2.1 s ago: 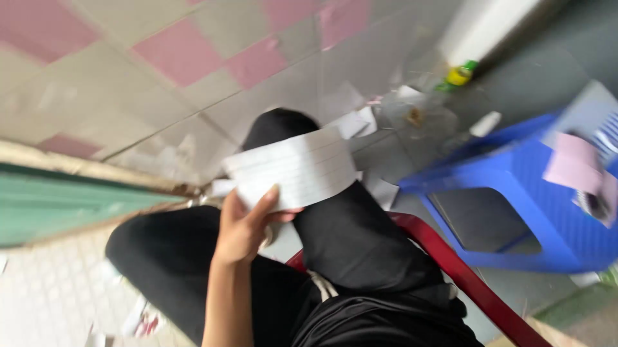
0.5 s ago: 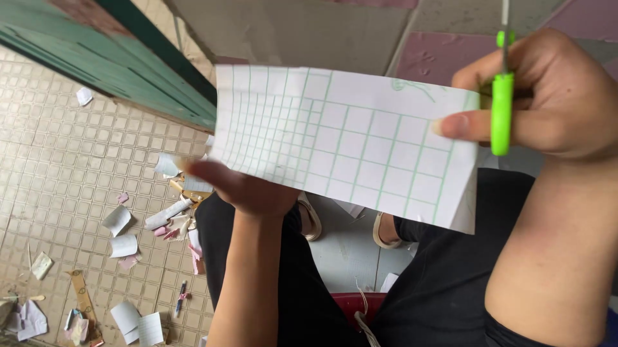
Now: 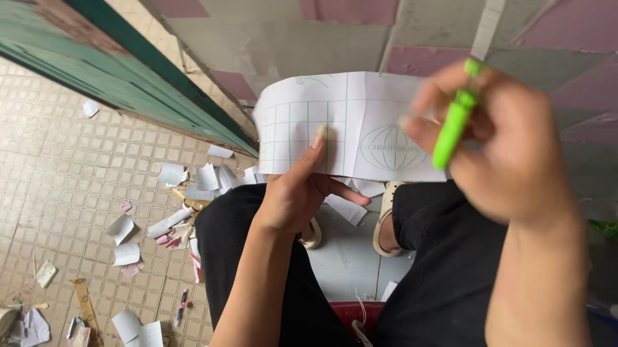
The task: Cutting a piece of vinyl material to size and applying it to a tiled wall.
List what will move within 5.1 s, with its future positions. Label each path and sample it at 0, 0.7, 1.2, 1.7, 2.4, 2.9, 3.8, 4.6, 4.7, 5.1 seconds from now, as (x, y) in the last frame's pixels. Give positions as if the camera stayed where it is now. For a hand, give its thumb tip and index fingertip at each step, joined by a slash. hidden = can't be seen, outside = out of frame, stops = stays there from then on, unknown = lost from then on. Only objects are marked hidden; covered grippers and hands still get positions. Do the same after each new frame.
white vinyl sheet with green grid backing: (352, 125) (296, 116) (308, 115) (319, 115) (314, 118) (305, 122) (294, 119) (300, 126) (302, 127) (306, 129)
green-handled scissors: (466, 92) (339, 218) (342, 204) (347, 202) (347, 198) (346, 198) (353, 195) (358, 195) (358, 194) (363, 191)
left hand: (321, 139)/(338, 118) (281, 125)/(360, 152) (295, 124)/(369, 171) (301, 126)/(359, 146) (303, 126)/(377, 185) (313, 126)/(340, 119) (332, 140)/(326, 139) (339, 152)/(332, 153) (339, 152)/(332, 148) (343, 155)/(333, 149)
right hand: (410, 129)/(430, 108) (317, 247)/(333, 243) (319, 234)/(336, 234) (325, 232)/(342, 233) (329, 227)/(342, 228) (326, 230)/(343, 228) (333, 228)/(347, 226) (339, 226)/(352, 227) (338, 223)/(352, 225) (343, 220)/(354, 222)

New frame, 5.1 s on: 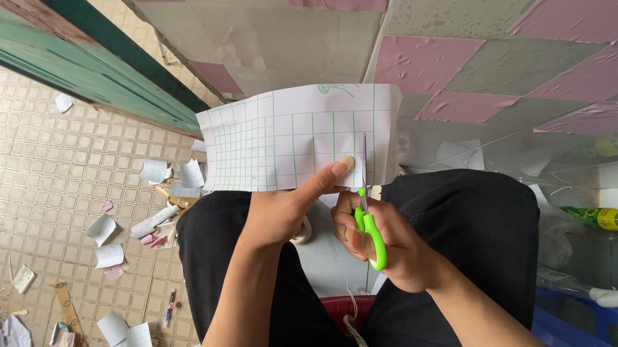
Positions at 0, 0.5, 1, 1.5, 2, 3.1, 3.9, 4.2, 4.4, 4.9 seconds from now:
white vinyl sheet with green grid backing: (302, 137) (312, 138) (314, 144) (315, 147) (329, 151) (334, 155) (326, 160) (323, 154) (327, 156) (327, 158)
green-handled scissors: (365, 202) (371, 199) (377, 198) (374, 198) (381, 194) (390, 189) (389, 183) stops
left hand: (343, 164)/(332, 157) (350, 168)/(339, 146) (352, 174)/(344, 150) (367, 181)/(347, 148) (364, 185)/(350, 150) (366, 190)/(320, 208) (360, 190)/(354, 170) (344, 157)/(337, 127) (347, 160)/(344, 131) (348, 163)/(349, 134)
right hand: (346, 236)/(355, 235) (349, 234)/(369, 234) (362, 235)/(363, 236) (350, 228)/(356, 232) (352, 223)/(354, 222) (362, 231)/(364, 197) (364, 220)/(366, 188) (360, 217)/(352, 166) (361, 214)/(356, 156) (355, 213)/(346, 169)

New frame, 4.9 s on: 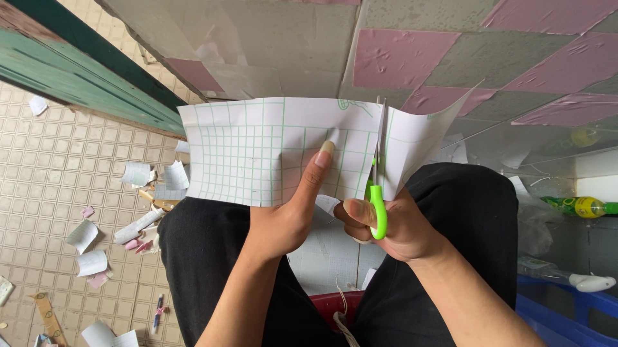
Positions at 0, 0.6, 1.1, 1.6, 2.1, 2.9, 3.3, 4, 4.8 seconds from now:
white vinyl sheet with green grid backing: (311, 149) (312, 153) (315, 154) (293, 149) (363, 124) (329, 108) (332, 121) (335, 122) (318, 123)
green-handled scissors: (376, 171) (379, 169) (382, 167) (402, 165) (502, 147) (334, 234) (343, 219) (349, 210) (344, 208)
left hand: (332, 153)/(332, 125) (335, 157)/(339, 131) (340, 160)/(342, 136) (348, 155)/(332, 129) (312, 152)/(300, 151) (300, 139)/(300, 141) (312, 148)/(320, 148) (320, 149)/(311, 146) (324, 145)/(330, 151)
right hand: (342, 204)/(331, 161) (347, 202)/(338, 173) (349, 196)/(342, 183) (346, 176)/(343, 169) (450, 142)/(440, 111) (299, 275)/(327, 255) (310, 256)/(335, 245) (320, 244)/(345, 237) (317, 240)/(342, 237)

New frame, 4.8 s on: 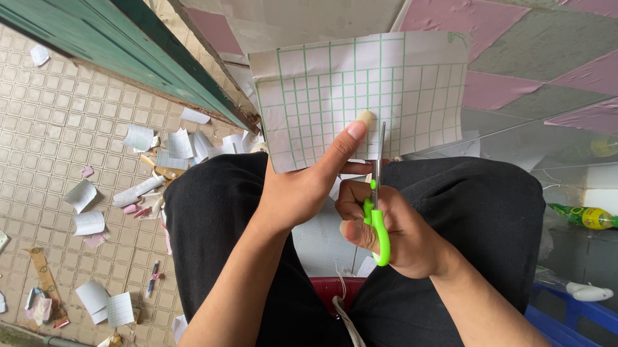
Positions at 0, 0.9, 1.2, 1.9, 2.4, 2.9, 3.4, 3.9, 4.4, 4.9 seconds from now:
white vinyl sheet with green grid backing: (359, 98) (372, 105) (377, 109) (382, 117) (385, 123) (384, 127) (393, 128) (392, 133) (389, 132) (405, 141)
green-handled scissors: (375, 196) (379, 194) (385, 191) (390, 189) (393, 188) (396, 185) (398, 178) (404, 173) (410, 169) (394, 179)
left hand: (363, 124)/(366, 132) (370, 128)/(373, 142) (374, 131)/(377, 147) (379, 136)/(345, 161) (382, 143)/(350, 174) (387, 147)/(355, 176) (394, 148)/(366, 181) (396, 150)/(369, 181) (394, 153)/(377, 169) (352, 117)/(345, 94)
right hand: (344, 227)/(366, 226) (347, 227)/(372, 226) (355, 221)/(374, 223) (358, 216)/(380, 224) (357, 213)/(385, 223) (357, 212)/(389, 221) (366, 211)/(386, 212) (372, 207)/(374, 203) (375, 201)/(385, 184) (347, 211)/(363, 169)

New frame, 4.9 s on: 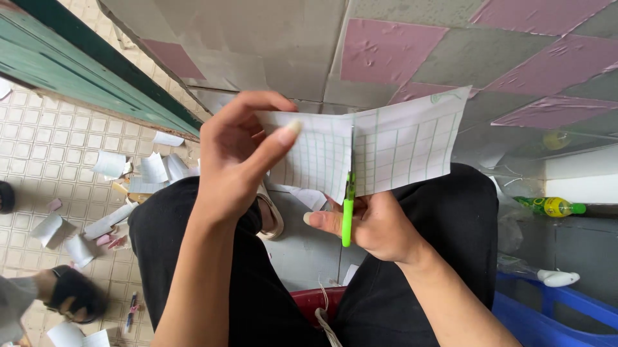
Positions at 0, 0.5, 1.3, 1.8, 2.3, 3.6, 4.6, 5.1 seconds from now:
white vinyl sheet with green grid backing: (350, 149) (352, 154) (330, 181) (319, 177) (328, 150) (365, 168) (370, 167) (353, 145)
green-handled scissors: (351, 185) (353, 187) (355, 221) (355, 211) (355, 201) (412, 189) (403, 205) (371, 196)
left hand: (299, 131)/(292, 110) (337, 116)/(346, 114) (336, 132)/(331, 150) (328, 127)/(326, 144) (335, 98)/(325, 125) (379, 117)/(388, 125) (344, 106)/(349, 121) (351, 134)/(342, 126)
right hand: (310, 219)/(322, 178) (319, 216)/(360, 227) (324, 233)/(350, 237) (331, 227)/(344, 225) (320, 209)/(340, 213) (389, 203)/(417, 208) (371, 211)/(385, 219) (332, 196)/(358, 216)

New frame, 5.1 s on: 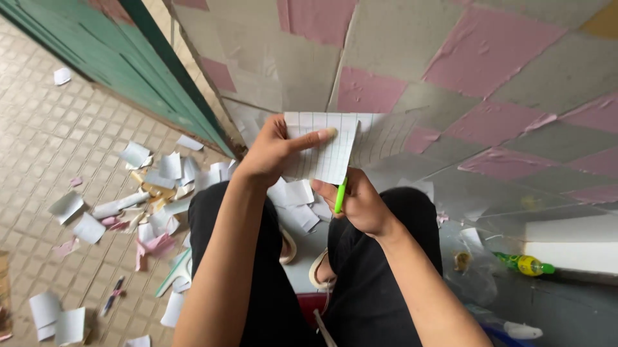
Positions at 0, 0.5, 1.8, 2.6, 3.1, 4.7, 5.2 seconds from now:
white vinyl sheet with green grid backing: (333, 147) (326, 164) (327, 168) (327, 171) (328, 175) (330, 179) hidden
green-handled scissors: (342, 189) (352, 189) (353, 198) (354, 187) (354, 184) (366, 172) hidden
left hand: (332, 137)/(328, 133) (329, 158)/(319, 160) (330, 161)/(326, 163) (336, 161)/(331, 166) (337, 164)/(334, 168) (331, 167)/(325, 172) (363, 194)/(342, 171)
right hand: (314, 184)/(329, 202) (327, 192)/(337, 213) (333, 196)/(330, 207) (334, 190)/(331, 201) (336, 190)/(332, 200) (337, 182)/(339, 181) (376, 176)/(365, 166)

